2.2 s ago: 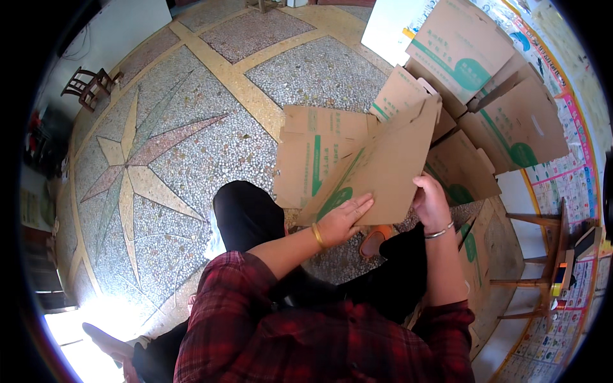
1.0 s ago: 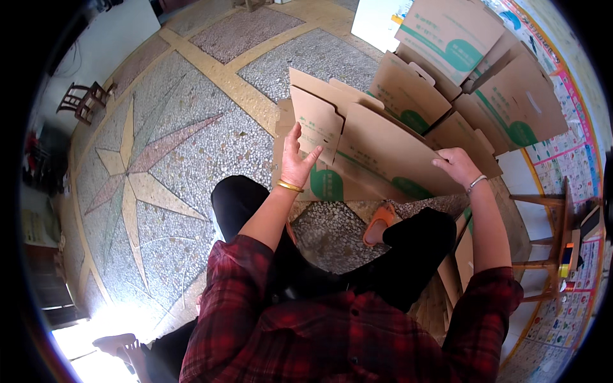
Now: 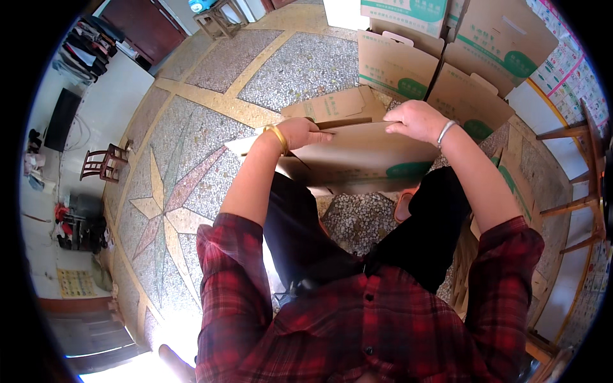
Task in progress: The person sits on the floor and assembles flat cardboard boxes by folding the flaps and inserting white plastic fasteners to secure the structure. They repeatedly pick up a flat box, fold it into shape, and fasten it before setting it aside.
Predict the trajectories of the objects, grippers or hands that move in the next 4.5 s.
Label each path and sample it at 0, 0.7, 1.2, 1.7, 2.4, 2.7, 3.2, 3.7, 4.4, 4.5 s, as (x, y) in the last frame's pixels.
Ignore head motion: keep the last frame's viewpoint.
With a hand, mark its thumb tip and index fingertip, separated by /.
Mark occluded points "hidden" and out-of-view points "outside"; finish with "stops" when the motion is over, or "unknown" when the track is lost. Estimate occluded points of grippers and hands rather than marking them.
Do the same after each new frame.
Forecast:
flat brown cardboard box with green print: (345, 155) (351, 164) (351, 147) (310, 132) (286, 124) (284, 122) (282, 126) (296, 129) (307, 140) (309, 143)
left hand: (330, 140)/(317, 138) (355, 155)/(343, 154) (308, 136)/(304, 134) (260, 123)/(250, 125) (222, 140)/(217, 141) (217, 145)/(213, 146) (215, 152)/(214, 152) (234, 144)/(234, 146) (276, 151)/(270, 150) (285, 141)/(283, 143)
right hand: (390, 131)/(393, 126) (381, 153)/(383, 145) (423, 115)/(421, 117) (379, 73)/(374, 70) (381, 159)/(380, 158) (378, 160)/(377, 158) (371, 148)/(374, 141) (357, 92)/(355, 95) (373, 109)/(367, 112) (375, 109)/(369, 111)

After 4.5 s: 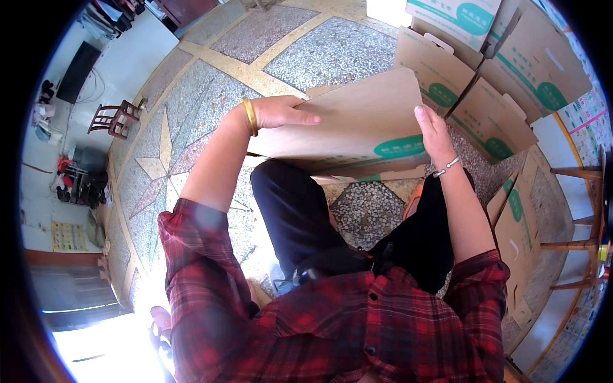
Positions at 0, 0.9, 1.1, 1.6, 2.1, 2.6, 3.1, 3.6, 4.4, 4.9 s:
flat brown cardboard box with green print: (345, 126) (355, 122) (358, 129) (368, 130) (375, 124) (373, 127) (376, 138) (359, 148) (347, 138) (368, 137)
left hand: (324, 119)/(318, 121) (350, 106)/(345, 112) (360, 113)/(358, 114) (350, 116)/(342, 115) (342, 107)/(330, 116) (368, 118)/(355, 124) (380, 132)/(367, 135) (392, 143)/(377, 142) (300, 236)/(303, 240) (277, 232)/(273, 226)
right hand: (418, 107)/(410, 107) (371, 143)/(376, 118) (371, 149)/(382, 122) (386, 143)/(395, 122) (359, 161)/(362, 134) (364, 151)/(374, 134) (375, 166)/(383, 149) (402, 140)/(400, 134) (420, 125)/(423, 123) (445, 123)/(446, 115)

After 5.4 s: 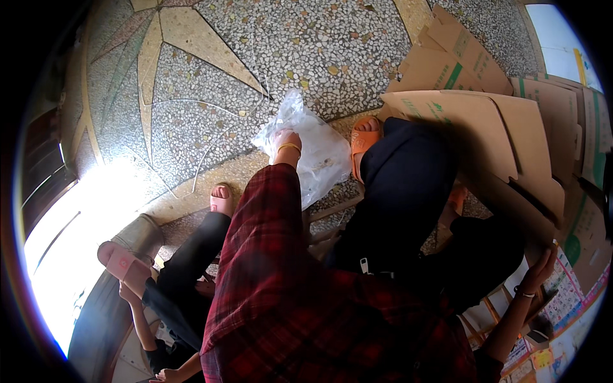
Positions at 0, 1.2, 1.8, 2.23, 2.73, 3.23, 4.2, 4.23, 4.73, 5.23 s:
flat brown cardboard box with green print: (493, 153) (493, 156) (495, 155) (492, 151) (499, 166) (515, 219) (507, 241) stops
white plastic handle strap: hidden hidden hidden hidden (320, 163) (472, 250) (547, 257) stops
white plastic slotted fastener strip: hidden hidden hidden hidden (327, 162) (495, 252) (548, 263) (547, 264) (548, 265) (554, 256)
left hand: (296, 133)/(289, 132) (320, 164)/(321, 160) (318, 164)/(318, 163) (325, 169)/(328, 160) (327, 171)/(330, 163) (470, 267)/(480, 252) (538, 269)/(539, 261) (536, 269)/(538, 261) (538, 268)/(538, 260) (540, 257)/(541, 248)
right hand: (548, 251)/(550, 241) (546, 252)/(547, 242) (545, 255)/(548, 245) (542, 250)/(543, 241) (541, 246)/(543, 241) (531, 274)/(540, 273) (545, 270)/(547, 257) stops

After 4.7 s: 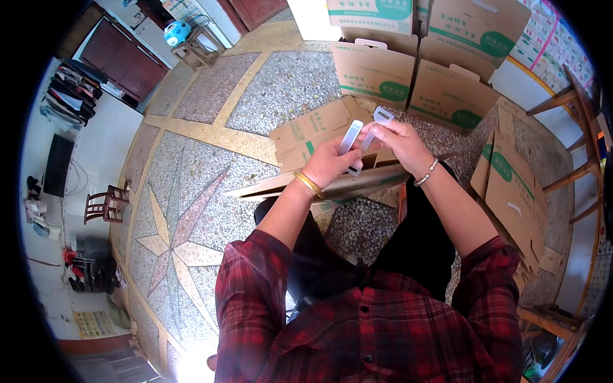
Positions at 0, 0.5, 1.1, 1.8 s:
flat brown cardboard box with green print: (345, 184) (345, 184) (345, 184) (353, 172)
white plastic handle strap: (350, 140) (355, 138) (353, 158) (407, 207)
white plastic slotted fastener strip: (373, 132) (375, 120) (369, 126) (360, 123)
left hand: (362, 152)/(362, 150) (357, 148)/(356, 145) (355, 138)/(361, 154) (357, 137)/(363, 139)
right hand: (374, 128)/(364, 131) (354, 140)/(355, 140) (375, 138)/(363, 140) (399, 182)/(392, 188)

